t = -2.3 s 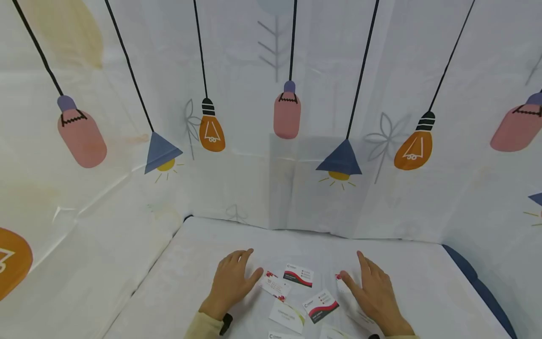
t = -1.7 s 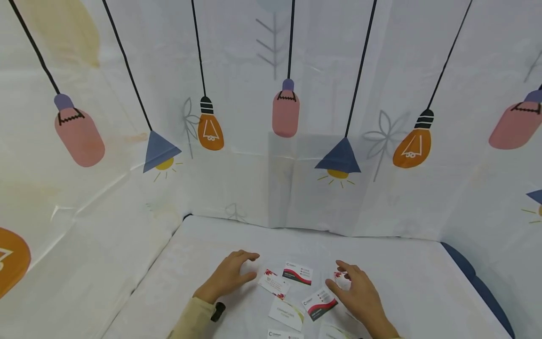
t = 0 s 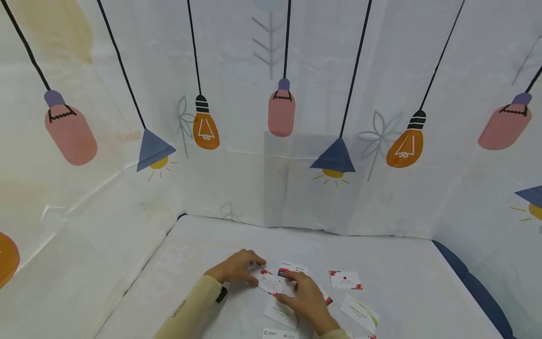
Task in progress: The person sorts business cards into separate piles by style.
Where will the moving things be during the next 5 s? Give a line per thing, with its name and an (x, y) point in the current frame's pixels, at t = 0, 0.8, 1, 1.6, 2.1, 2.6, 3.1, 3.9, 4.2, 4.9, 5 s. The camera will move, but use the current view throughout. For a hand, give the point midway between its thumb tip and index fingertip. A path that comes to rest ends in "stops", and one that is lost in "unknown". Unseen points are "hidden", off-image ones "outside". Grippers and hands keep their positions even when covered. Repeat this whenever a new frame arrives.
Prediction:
white business card with red floral corners and text: (270, 282) (272, 282) (272, 283) (272, 280) (271, 281) (271, 281) (271, 282) (269, 278) (268, 273) (262, 264) (262, 264)
left hand: (262, 279) (262, 281) (262, 280) (261, 280) (261, 279) (261, 278) (262, 278) (261, 273) (259, 268) (251, 261) (251, 261)
right hand: (282, 291) (278, 290) (279, 289) (280, 287) (281, 288) (280, 289) (280, 288) (280, 281) (279, 275) (271, 266) (271, 265)

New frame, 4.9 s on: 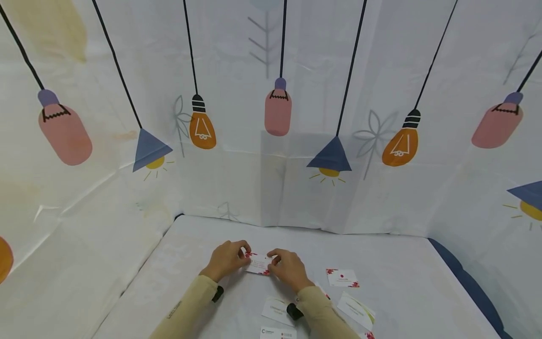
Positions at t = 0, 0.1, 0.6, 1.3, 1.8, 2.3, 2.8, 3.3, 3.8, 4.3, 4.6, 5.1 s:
left hand: (249, 260) (248, 260) (247, 259) (247, 260) (246, 260) (247, 257) (252, 258) (260, 260) (267, 262) (272, 266) (277, 267) (282, 269)
right hand: (269, 265) (268, 265) (267, 262) (267, 264) (268, 265) (269, 262) (271, 264) (277, 266) (281, 269) (295, 272) (299, 273) (303, 276)

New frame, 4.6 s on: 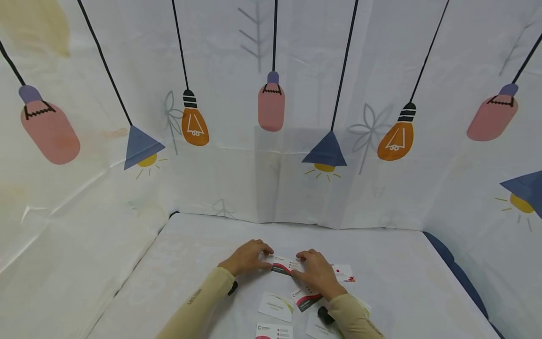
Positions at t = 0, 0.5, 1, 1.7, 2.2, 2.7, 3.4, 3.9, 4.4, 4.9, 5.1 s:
left hand: (273, 264) (278, 266) (278, 267) (278, 265) (278, 262) stops
right hand: (295, 269) (298, 273) (298, 273) (299, 270) (299, 269) (299, 266) (302, 260) stops

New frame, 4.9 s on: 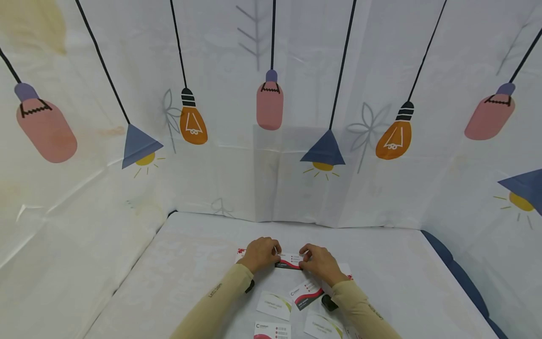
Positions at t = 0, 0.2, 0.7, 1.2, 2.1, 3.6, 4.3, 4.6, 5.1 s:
white business card with red floral corners and red logo: (346, 270) (346, 270) (346, 270) (346, 270) (334, 272) (337, 269) (335, 269) (328, 267) (312, 260)
left hand: (280, 259) (280, 258) (281, 256) (291, 259) (321, 269) (327, 272) (325, 267) (319, 262) (303, 256)
right hand: (301, 263) (302, 262) (309, 259) (320, 260) (345, 269) (350, 274) (348, 270) (342, 266) (325, 259)

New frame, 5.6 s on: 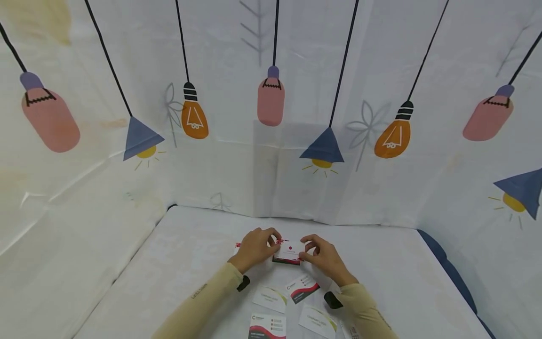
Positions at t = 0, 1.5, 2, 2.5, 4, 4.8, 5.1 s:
white business card with red floral corners and red logo: (290, 250) (246, 250) stops
left hand: (280, 245) (237, 246) (236, 248) (236, 245) (262, 282) (258, 304) (260, 314)
right hand: (301, 251) (257, 252) (257, 252) (257, 252) (277, 282) (279, 306) (279, 312)

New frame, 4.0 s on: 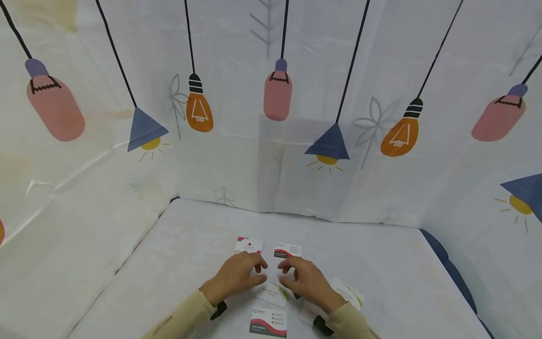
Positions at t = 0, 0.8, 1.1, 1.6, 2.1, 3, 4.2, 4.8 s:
business card with red and black wave: (268, 322) (268, 322) (268, 322) (268, 322) (268, 321) (268, 315) (274, 294) (280, 275)
left hand: (265, 277) (261, 299) (263, 309) (261, 323) (259, 325) (255, 315) (261, 290) (267, 273)
right hand: (280, 277) (282, 301) (281, 307) (281, 326) (283, 329) (281, 317) (287, 295) (294, 277)

